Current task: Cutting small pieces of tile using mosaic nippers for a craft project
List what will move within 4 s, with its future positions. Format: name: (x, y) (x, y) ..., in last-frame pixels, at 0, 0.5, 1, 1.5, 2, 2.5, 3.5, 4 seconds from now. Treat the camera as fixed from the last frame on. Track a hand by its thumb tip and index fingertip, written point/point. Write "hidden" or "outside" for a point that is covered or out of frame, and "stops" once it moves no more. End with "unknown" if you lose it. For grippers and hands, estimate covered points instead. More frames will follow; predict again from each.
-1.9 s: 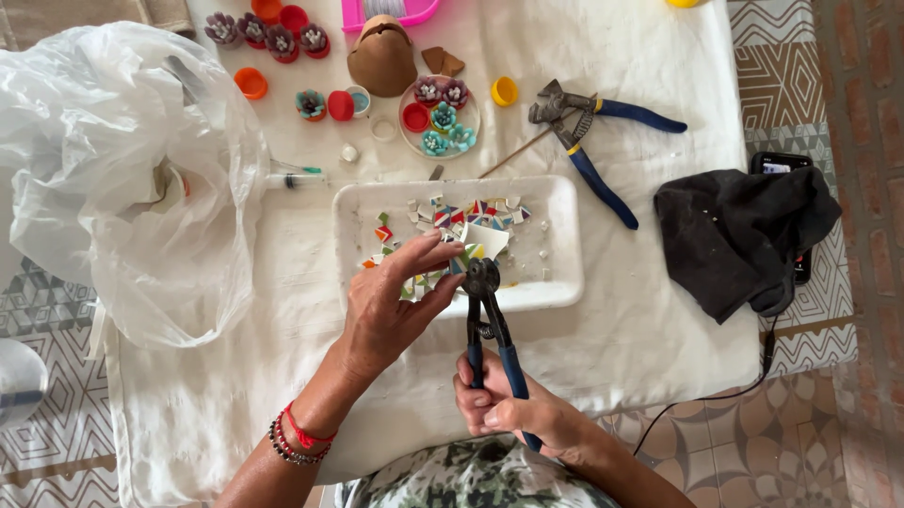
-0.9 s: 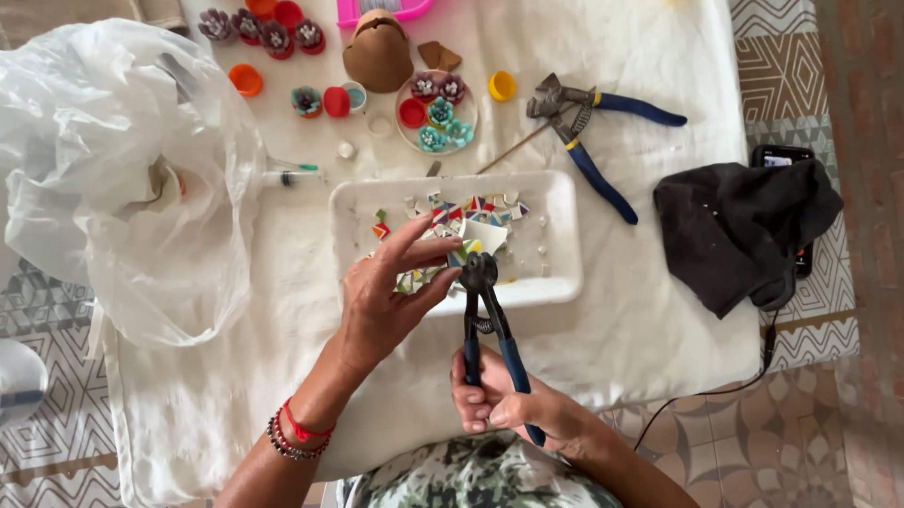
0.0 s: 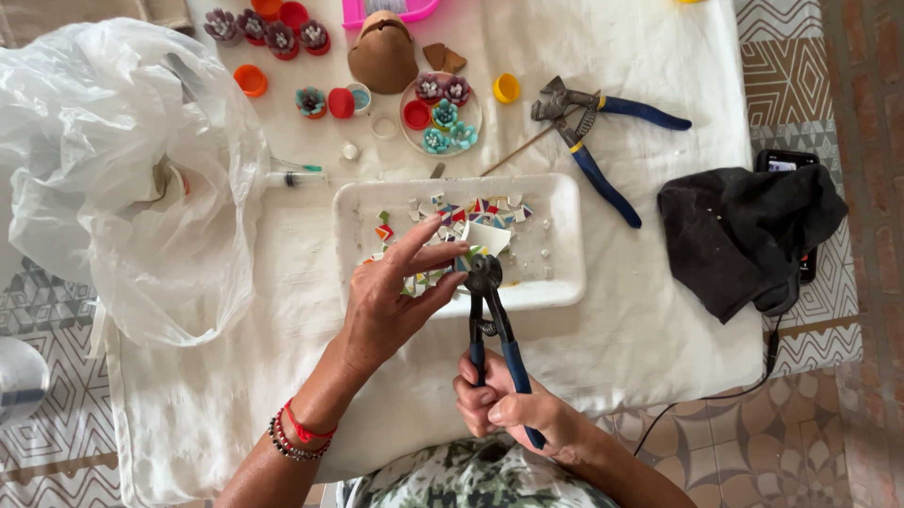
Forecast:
right hand: (492, 415)/(479, 387) (495, 422)/(459, 384) (497, 421)/(472, 386) (494, 417)/(473, 384) (495, 420)/(483, 389) (503, 422)/(462, 384) (498, 417)/(485, 388) (505, 424)/(463, 385)

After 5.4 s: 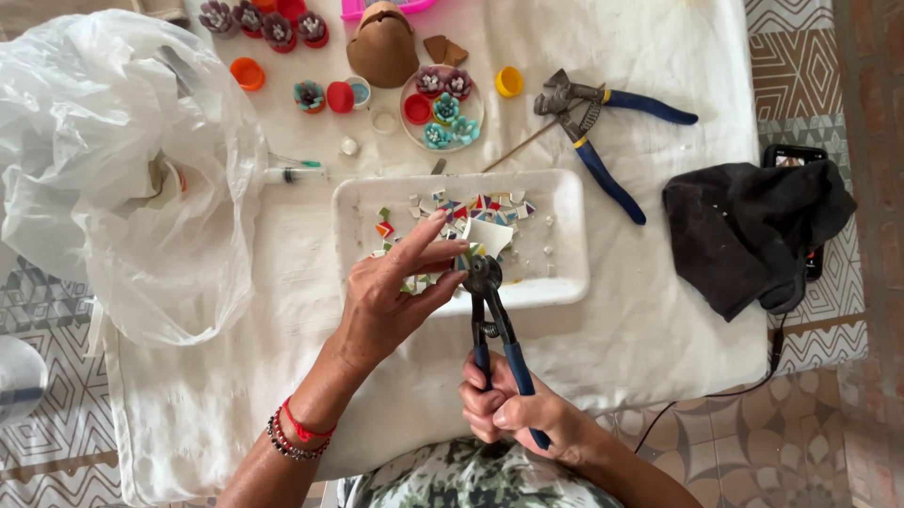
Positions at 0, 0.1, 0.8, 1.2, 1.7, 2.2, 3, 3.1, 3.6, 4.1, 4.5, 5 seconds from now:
wheeled mosaic nippers with blue handles: (490, 322) (491, 322) (494, 329) (514, 328) (623, 280) (642, 261) (611, 259) (598, 255) (527, 323) stops
tile nippers with blue and yellow handles: (592, 119) (592, 119) (592, 119) (592, 119) (592, 119) (592, 119) (592, 119) (592, 119) (592, 119) (607, 90) (617, 133) (501, 191)
yellow, green and blue tile piece: (469, 255) (469, 255) (456, 239) (444, 231) (433, 222) (425, 214) (405, 206) (388, 195) (394, 194) (389, 202) (369, 199) (364, 204)
left hand: (460, 270)/(442, 218) (461, 271)/(443, 219) (444, 258)/(407, 196) (432, 249)/(400, 192) (423, 237)/(414, 219) (418, 236)/(404, 216) (398, 216)/(398, 204) (378, 208)/(379, 195) (385, 215)/(374, 186) (385, 215)/(364, 167) (384, 218)/(378, 200) (374, 221)/(361, 186)
right hand: (494, 415)/(487, 389) (498, 416)/(490, 388) (502, 427)/(483, 395) (518, 432)/(462, 381) (569, 375)/(569, 276) (597, 317)/(681, 266) (568, 307)/(628, 255) (556, 307)/(616, 249) (599, 215)/(642, 127) (635, 134)/(672, 68) (554, 175)/(589, 117) (505, 252)/(494, 210)

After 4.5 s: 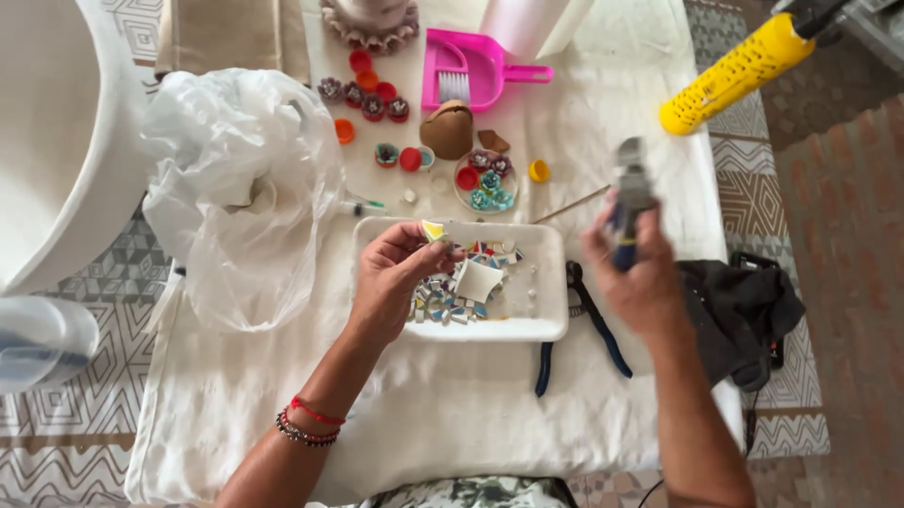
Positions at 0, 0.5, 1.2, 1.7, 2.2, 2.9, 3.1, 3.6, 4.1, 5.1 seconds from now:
tile nippers with blue and yellow handles: (630, 209) (532, 245) (509, 260) stops
right hand: (582, 232)/(609, 196) (531, 294)/(525, 259) (529, 299)/(527, 255) (530, 299)/(522, 270) (516, 292)/(523, 283) (505, 293)/(524, 274) (512, 293)/(515, 273) (525, 301)/(519, 277) (534, 299)/(530, 285) (530, 299)/(526, 280)

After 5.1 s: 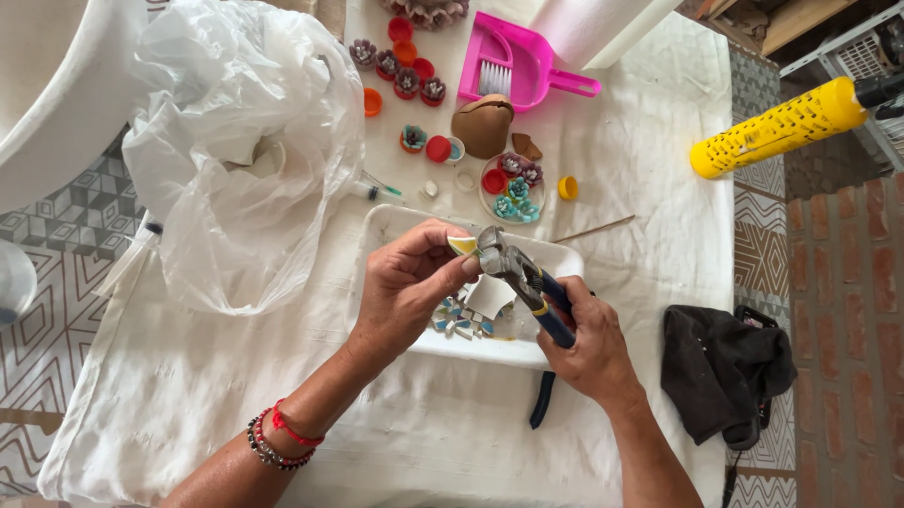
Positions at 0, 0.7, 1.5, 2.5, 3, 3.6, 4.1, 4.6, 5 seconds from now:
right hand: (547, 326)/(546, 304) (550, 333)/(550, 310) (550, 332)/(552, 315) (530, 312)/(560, 329) (532, 313)/(555, 328) (530, 318)/(545, 302) (528, 322)/(544, 309) (526, 315)/(555, 325) (539, 316)/(563, 331)

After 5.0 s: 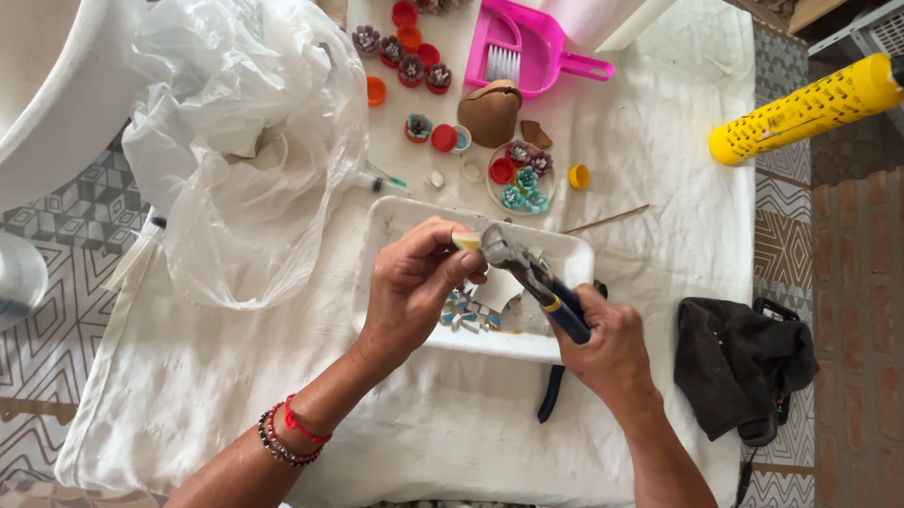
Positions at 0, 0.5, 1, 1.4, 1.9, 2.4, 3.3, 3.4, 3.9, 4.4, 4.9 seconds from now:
wheeled mosaic nippers with blue handles: (551, 389) (551, 389) (551, 389) (551, 389) (617, 360) (616, 373) (532, 335) (533, 333) (532, 330) (528, 329) (524, 338)
tile nippers with blue and yellow handles: (541, 284) (651, 213) (628, 225) (621, 231) stops
yellow, green and blue tile piece: (468, 241) (470, 225) (504, 246) (502, 246) (501, 250) (502, 253) (515, 256) (514, 257) (511, 262) (509, 264) (518, 270)
left hand: (474, 253)/(479, 248) (470, 241)/(472, 209) (497, 269)/(488, 260) (504, 278)/(488, 253) (488, 262)/(489, 244) (490, 267)/(492, 239) (498, 275)/(478, 225) (498, 276)/(476, 226) (493, 277)/(481, 236) (495, 278)/(482, 245) (503, 281)/(507, 256)
right hand: (548, 310)/(574, 326) (624, 255)/(672, 244) (594, 263)/(667, 238) (520, 410)/(624, 363) (606, 416)/(659, 371) (571, 432)/(544, 406) (525, 433)/(474, 384) (527, 432)/(476, 383) (526, 433)/(472, 373) (524, 433)/(470, 374) (511, 444)/(489, 407)

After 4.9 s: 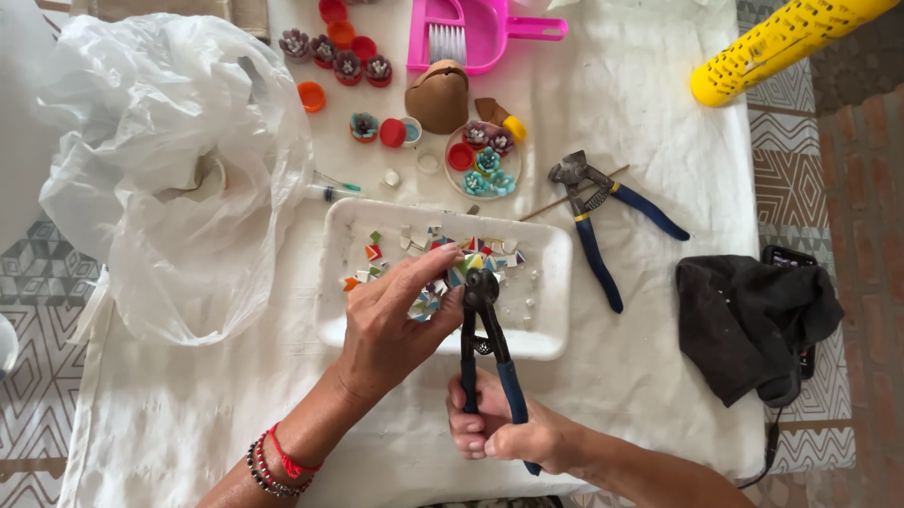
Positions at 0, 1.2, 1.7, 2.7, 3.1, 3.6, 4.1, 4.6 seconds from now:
wheeled mosaic nippers with blue handles: (484, 339) (485, 334) (488, 334) (483, 330) (486, 330) (490, 325) (519, 320) (518, 309)
yellow, green and blue tile piece: (468, 267) (479, 266) (477, 266) (471, 266) (471, 266) (466, 267) (450, 252) (446, 250)
left hand: (456, 280)/(452, 254) (464, 278)/(465, 271) (467, 279)/(467, 273) (459, 276)/(460, 264) (459, 277)/(459, 266) (462, 276)/(465, 248) (452, 278)/(442, 229) (435, 258)/(441, 232)
right hand: (493, 447)/(469, 410) (495, 442)/(466, 404) (495, 436)/(477, 407) (502, 441)/(464, 405) (502, 434)/(480, 406) (503, 426)/(483, 400) (512, 429)/(493, 393) (513, 416)/(490, 380)

